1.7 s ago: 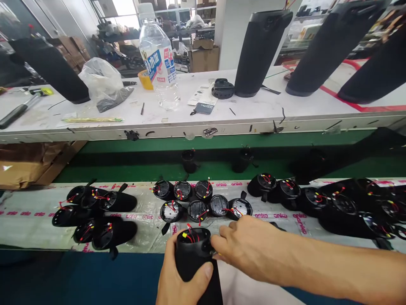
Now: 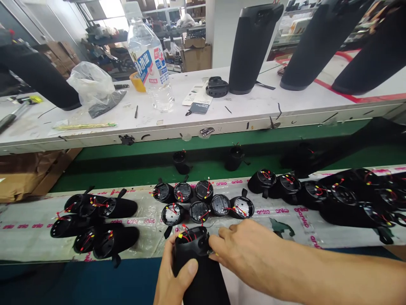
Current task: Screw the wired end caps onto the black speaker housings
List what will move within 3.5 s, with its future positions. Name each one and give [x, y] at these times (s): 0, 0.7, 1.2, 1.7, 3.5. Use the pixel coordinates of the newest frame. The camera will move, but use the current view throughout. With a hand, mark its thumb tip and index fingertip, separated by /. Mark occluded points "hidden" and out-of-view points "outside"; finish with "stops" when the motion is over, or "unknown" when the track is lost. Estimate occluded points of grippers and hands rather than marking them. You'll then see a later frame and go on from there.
yellow and black utility knife: [214, 252] [207, 253] [202, 259] [211, 248] [202, 260]
black speaker housing with wires: [199, 266] [188, 267] [181, 270] [181, 273] [186, 278]
left hand: [191, 250]/[184, 232] [183, 250]/[172, 235] [181, 251]/[159, 240] [160, 251]/[166, 234] [171, 255]/[178, 233]
right hand: [219, 254]/[222, 261] [202, 256]/[208, 257] [205, 261]/[206, 265] [203, 250]/[205, 254] [199, 257]/[206, 253]

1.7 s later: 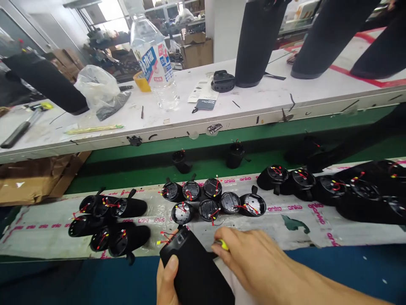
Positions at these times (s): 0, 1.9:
yellow and black utility knife: [224, 246] [215, 258]
left hand: [173, 250]/[177, 233] [185, 254]/[189, 232]

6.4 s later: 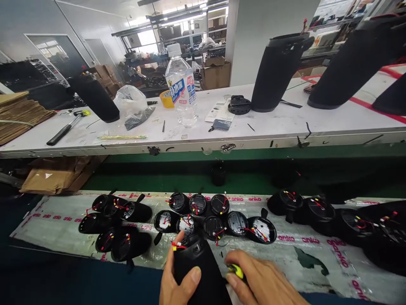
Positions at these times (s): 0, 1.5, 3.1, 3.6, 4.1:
yellow and black utility knife: hidden [226, 266] [235, 253] [229, 284] [230, 281]
black speaker housing with wires: [198, 271] [202, 294] [202, 294] [209, 292] [211, 296]
left hand: [194, 263]/[182, 235] [181, 280]/[192, 249] [178, 282]/[192, 248] [190, 273]/[195, 244] [203, 282]/[193, 239]

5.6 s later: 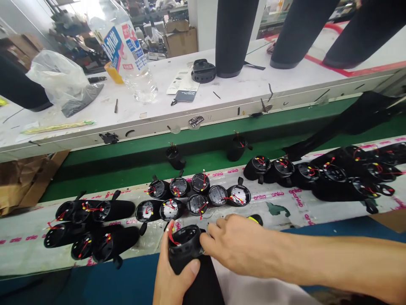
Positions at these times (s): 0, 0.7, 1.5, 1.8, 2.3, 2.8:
yellow and black utility knife: [235, 233] [237, 222] [242, 207] [241, 206] [283, 213] [267, 218]
black speaker housing with wires: [193, 266] [197, 267] [205, 270] [207, 265] [220, 257] [230, 232]
left hand: [197, 254]/[174, 222] [198, 250]/[187, 224] [210, 251]/[196, 223] [211, 246]/[197, 222] [225, 244]/[207, 218] [228, 242]/[219, 207]
right hand: [217, 249]/[216, 253] [223, 232]/[218, 235] [226, 228]/[223, 229] [223, 226]/[224, 228] [261, 225]/[257, 226] [262, 220]/[258, 219]

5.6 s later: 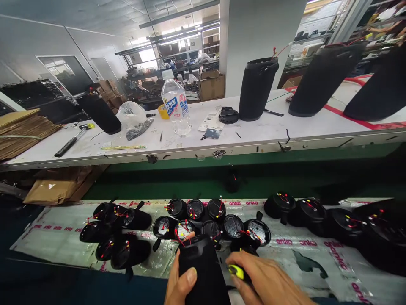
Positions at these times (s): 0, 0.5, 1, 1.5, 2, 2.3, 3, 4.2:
yellow and black utility knife: [236, 271] [235, 276] [233, 279] [234, 282] [235, 280] [236, 282] [233, 278] [236, 281]
black speaker housing with wires: [203, 271] [211, 285] [213, 285] [216, 290] [214, 290] [213, 292] [211, 293] [215, 295]
left hand: [190, 264]/[191, 236] [201, 283]/[200, 243] [214, 287]/[203, 246] [216, 286]/[204, 247] [215, 282]/[204, 246] [219, 285]/[200, 248] [215, 279]/[197, 248] [220, 286]/[201, 252]
right hand: [235, 274]/[228, 269] [228, 278]/[234, 278] [252, 282]/[241, 287] [246, 283]/[243, 289] [226, 284]/[236, 284] [231, 281]/[238, 290] [231, 283]/[238, 282] [233, 280]/[241, 285]

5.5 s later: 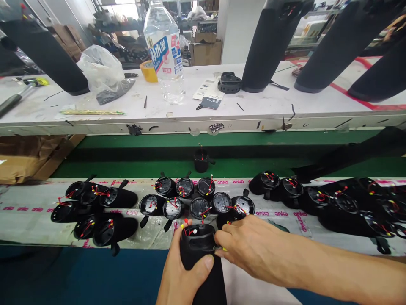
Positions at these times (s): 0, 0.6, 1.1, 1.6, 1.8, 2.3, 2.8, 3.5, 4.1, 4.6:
yellow and black utility knife: [225, 249] [217, 245] [222, 241] [218, 247] [216, 249] [212, 244] [221, 242] [209, 250] [209, 251] [241, 240]
black speaker housing with wires: [202, 263] [201, 265] [200, 262] [199, 267] [199, 268] [201, 269] [199, 267] [193, 270] stops
left hand: [208, 249]/[191, 222] [206, 245]/[188, 225] [199, 244]/[191, 221] [204, 248]/[187, 224] [204, 249]/[187, 225] [203, 245]/[186, 227] [191, 251]/[190, 222] [192, 257]/[184, 226] [191, 256]/[184, 226] [196, 257]/[179, 229]
right hand: [218, 252]/[227, 253] [213, 250]/[221, 245] [214, 245]/[222, 243] [211, 250]/[221, 249] [216, 250]/[221, 251] [220, 247]/[220, 249] [210, 246]/[218, 244] [204, 254]/[212, 251] [208, 253]/[213, 252] [228, 248]/[221, 253]

